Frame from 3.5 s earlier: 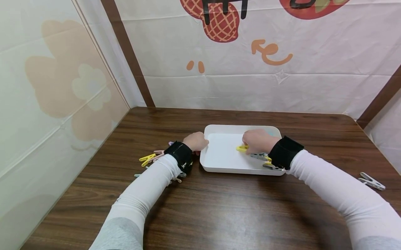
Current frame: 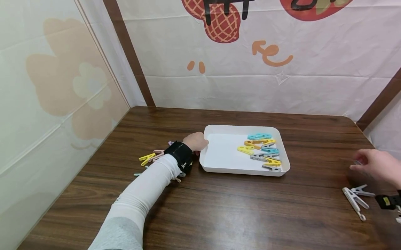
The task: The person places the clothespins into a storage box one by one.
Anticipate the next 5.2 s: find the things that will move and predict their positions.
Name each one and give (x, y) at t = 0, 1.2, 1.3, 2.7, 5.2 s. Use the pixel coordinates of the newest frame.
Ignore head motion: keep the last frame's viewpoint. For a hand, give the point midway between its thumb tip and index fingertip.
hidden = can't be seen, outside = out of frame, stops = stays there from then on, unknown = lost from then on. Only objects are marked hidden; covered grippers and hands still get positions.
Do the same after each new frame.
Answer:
gray clothespin: hidden (256, 152) (253, 154) (259, 162) (259, 162)
gray clothespin: (362, 191) hidden hidden hidden (354, 183)

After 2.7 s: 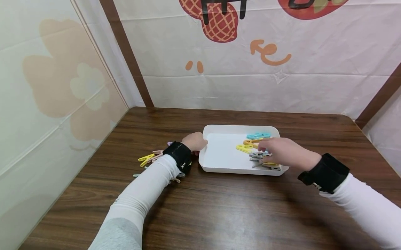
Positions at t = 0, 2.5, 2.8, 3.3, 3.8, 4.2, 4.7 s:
gray clothespin: hidden (353, 181) (328, 160) (282, 149) (251, 160) (245, 165) (247, 167)
right hand: (253, 157) (349, 180) (323, 163) (276, 154) (247, 162) (241, 166) (244, 167)

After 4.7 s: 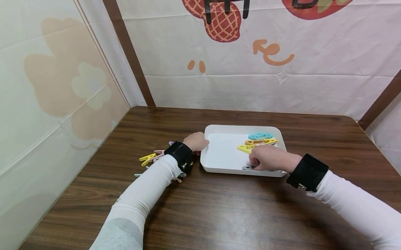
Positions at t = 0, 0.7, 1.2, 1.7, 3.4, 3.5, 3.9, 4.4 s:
large light gray clothespin: (356, 200) (356, 200) (356, 200) (356, 200) hidden hidden (313, 158) (273, 147)
right hand: (246, 168) (248, 169) (258, 161) (308, 165) unknown

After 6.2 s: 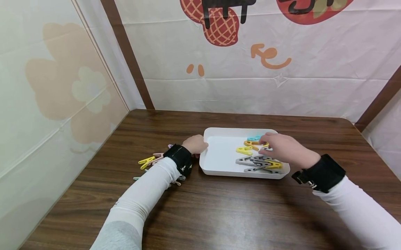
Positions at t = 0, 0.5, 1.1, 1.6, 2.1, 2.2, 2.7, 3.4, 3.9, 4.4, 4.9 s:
purple clothespin: (170, 146) (170, 146) (170, 146) (170, 146) (170, 146) (170, 146) (177, 150) (178, 144) (185, 142) (213, 128) (238, 139)
left hand: (196, 147) (196, 147) (196, 147) (197, 146) (175, 134) (169, 136) (164, 150) (171, 150) (173, 147) (202, 132) (224, 139)
right hand: (252, 151) (277, 146) (270, 149) stops

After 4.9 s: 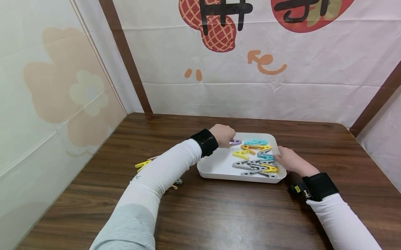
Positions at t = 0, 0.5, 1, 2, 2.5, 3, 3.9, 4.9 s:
pink clothespin: (159, 158) (159, 158) (159, 158) (159, 158) (159, 158) (159, 158) (159, 158) (195, 134)
left hand: (221, 142) (224, 141) (227, 142) (196, 138) (164, 147) (148, 158) (146, 161) (184, 138)

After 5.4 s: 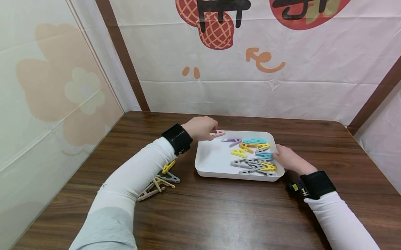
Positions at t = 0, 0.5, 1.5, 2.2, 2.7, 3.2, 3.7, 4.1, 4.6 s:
pale pink clothespin: (156, 162) (156, 162) (156, 162) (156, 162) (156, 162) (156, 162) (162, 157) (163, 156) (182, 137)
left hand: (206, 136) (209, 140) (211, 138) (187, 130) (154, 137) (153, 156) (155, 160) (154, 160) (174, 142)

